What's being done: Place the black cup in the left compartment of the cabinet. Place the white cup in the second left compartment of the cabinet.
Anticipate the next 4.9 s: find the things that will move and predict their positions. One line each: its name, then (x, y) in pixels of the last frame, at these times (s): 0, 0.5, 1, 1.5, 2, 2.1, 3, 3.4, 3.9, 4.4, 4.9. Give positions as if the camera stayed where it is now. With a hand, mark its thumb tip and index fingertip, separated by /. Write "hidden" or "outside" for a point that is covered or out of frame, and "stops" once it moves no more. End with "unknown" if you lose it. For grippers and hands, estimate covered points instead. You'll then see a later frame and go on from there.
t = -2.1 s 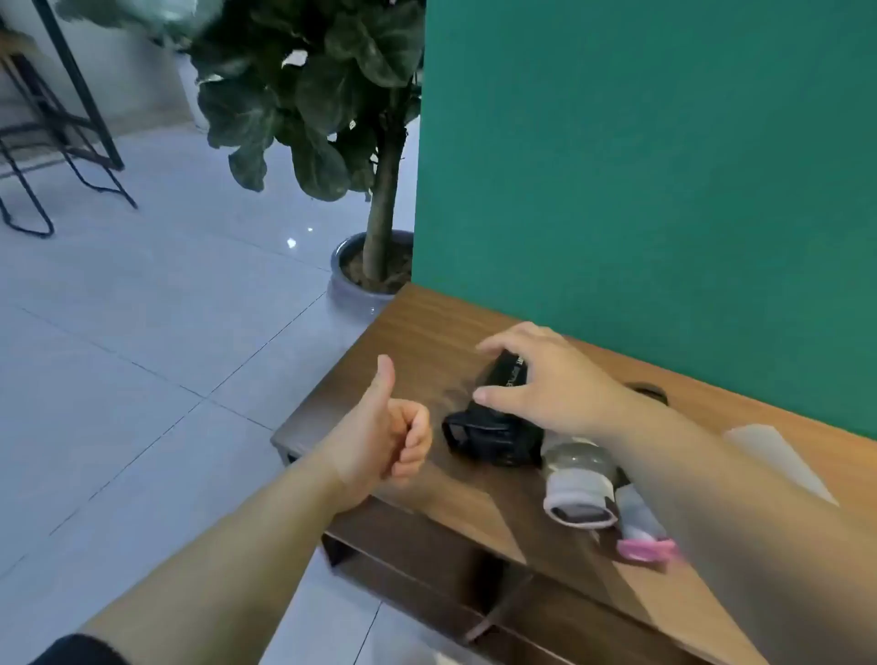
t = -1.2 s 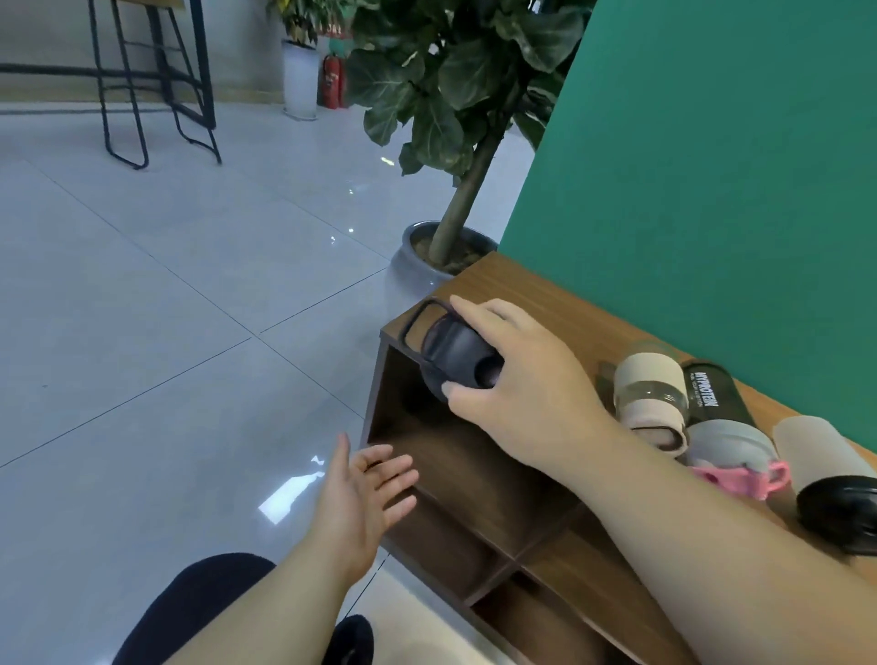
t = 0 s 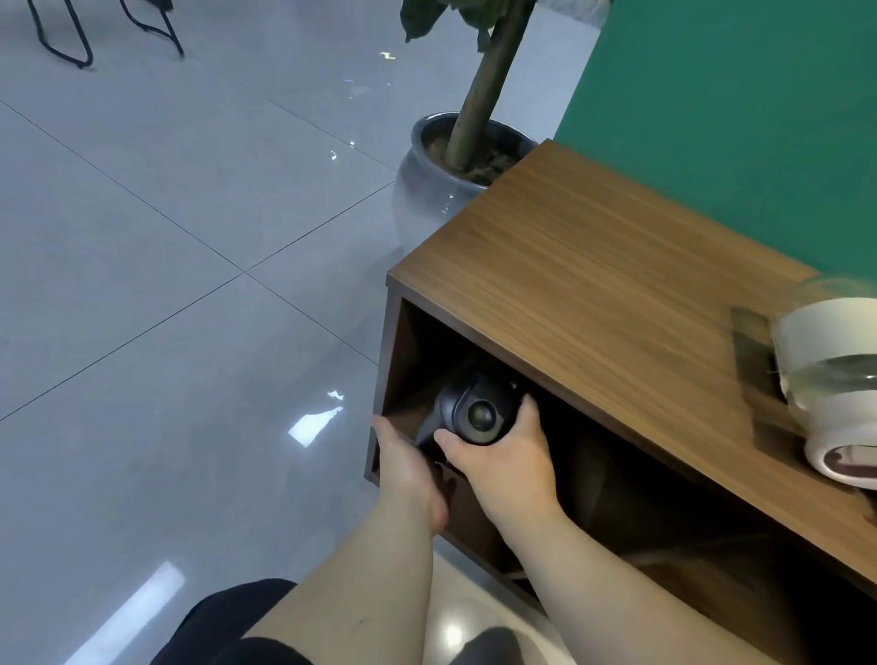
black shaker cup: (470, 411) (456, 399) (454, 398) (451, 407) stops
glass cup with white lid and sleeve: (836, 377) (836, 377) (836, 377) (836, 377) (856, 351) (845, 347) (567, 538) (557, 495) (559, 472) (563, 474) (572, 484)
left hand: (370, 404)/(419, 422) (373, 396)/(415, 414) (373, 390)/(417, 415) (406, 417)/(445, 446) (481, 496)/(556, 520) (484, 503)/(561, 527) (513, 516)/(560, 531) (506, 468)/(550, 508) (501, 440)/(539, 477) (496, 440)/(538, 487) (542, 481)/(564, 513)
right hand: (434, 432)/(520, 383) (427, 413)/(499, 370) (426, 419)/(502, 365) (561, 516)/(560, 464) (845, 420)/outside (828, 416)/outside (582, 632)/(674, 484) (537, 514)/(606, 447) (547, 476)/(572, 446) (547, 505)/(596, 443) (836, 639)/(868, 602)

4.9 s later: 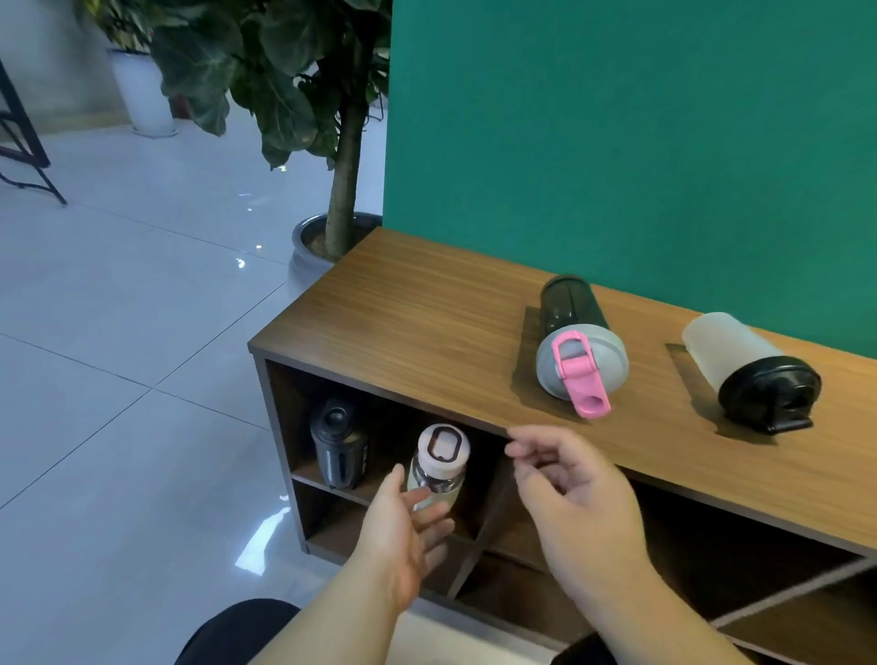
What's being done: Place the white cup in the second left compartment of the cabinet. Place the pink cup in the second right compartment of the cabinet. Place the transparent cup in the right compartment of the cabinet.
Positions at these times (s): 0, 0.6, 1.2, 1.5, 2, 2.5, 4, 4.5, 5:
dark shaker with grey and pink lid: (578, 343) (581, 357) (602, 591) (592, 554) (564, 522) (556, 515) (580, 504) stops
translucent shaker with black lid: (750, 372) (750, 372) (750, 372) (750, 372) (750, 372) (750, 372) (724, 371) (730, 605) (686, 585)
left hand: (404, 469)/(435, 494) (429, 502)/(466, 520) (543, 549)/(563, 577) (551, 558)/(582, 572) (530, 530)/(551, 533) (531, 521)/(553, 517) (586, 477)/(624, 495) (627, 516)/(676, 566) (630, 564)/(634, 562)
right hand: (519, 475)/(501, 440) (579, 426)/(607, 338) (691, 637)/(678, 539) (593, 590)/(655, 512) (550, 533)/(605, 482) (538, 515)/(587, 494) (726, 392)/(782, 361) outside/(832, 561) (735, 577)/(791, 566)

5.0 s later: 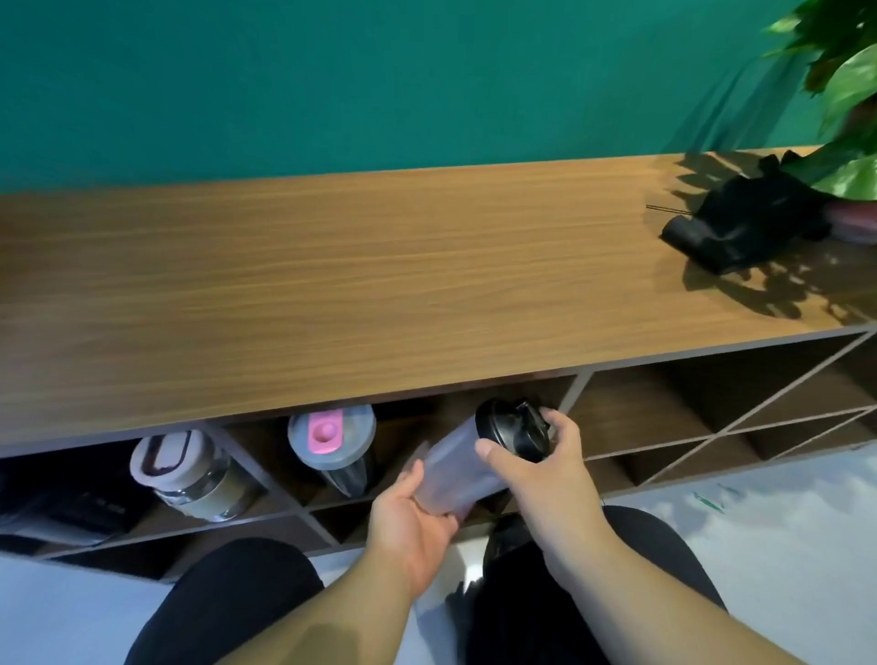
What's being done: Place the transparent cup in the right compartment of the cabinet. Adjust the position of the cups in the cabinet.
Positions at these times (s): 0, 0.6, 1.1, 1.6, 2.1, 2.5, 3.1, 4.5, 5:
glass cup with white lid and sleeve: (196, 476) (196, 476) (196, 476) (196, 476) (196, 476) (196, 476) (196, 476) (196, 476) (178, 476)
translucent shaker with black lid: (480, 455) (465, 445) (457, 443) (457, 444) (458, 434) (458, 433) (467, 427) stops
left hand: (423, 464)/(438, 454) (436, 464)/(469, 461) (426, 443)/(465, 449) (417, 443)/(452, 471) (428, 427)/(423, 413) (424, 426)/(414, 418) (308, 466)/(334, 479) (226, 507)/(251, 515) (123, 475)/(126, 468)
right hand: (478, 448)/(537, 405) (440, 469)/(470, 407) (438, 465)/(456, 395) (437, 471)/(460, 393) (443, 460)/(458, 399) (439, 463)/(460, 394) (341, 464)/(357, 397) (255, 542)/(229, 510) (182, 505)/(190, 425)

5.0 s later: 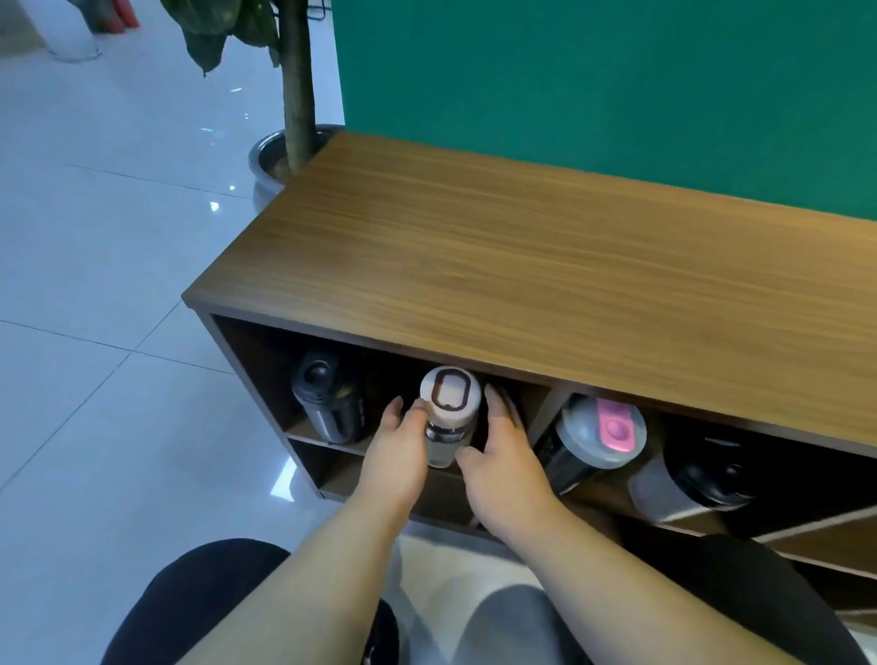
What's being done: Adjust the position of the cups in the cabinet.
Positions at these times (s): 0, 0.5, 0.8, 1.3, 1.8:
left hand: (421, 398)/(400, 391) (421, 400)/(420, 394) (392, 405)/(387, 407) (278, 390)/(270, 381) (283, 387)/(300, 383)
right hand: (466, 445)/(481, 376) (467, 419)/(471, 374) (411, 445)/(424, 370) (360, 381)/(367, 347) (356, 397)/(365, 352)

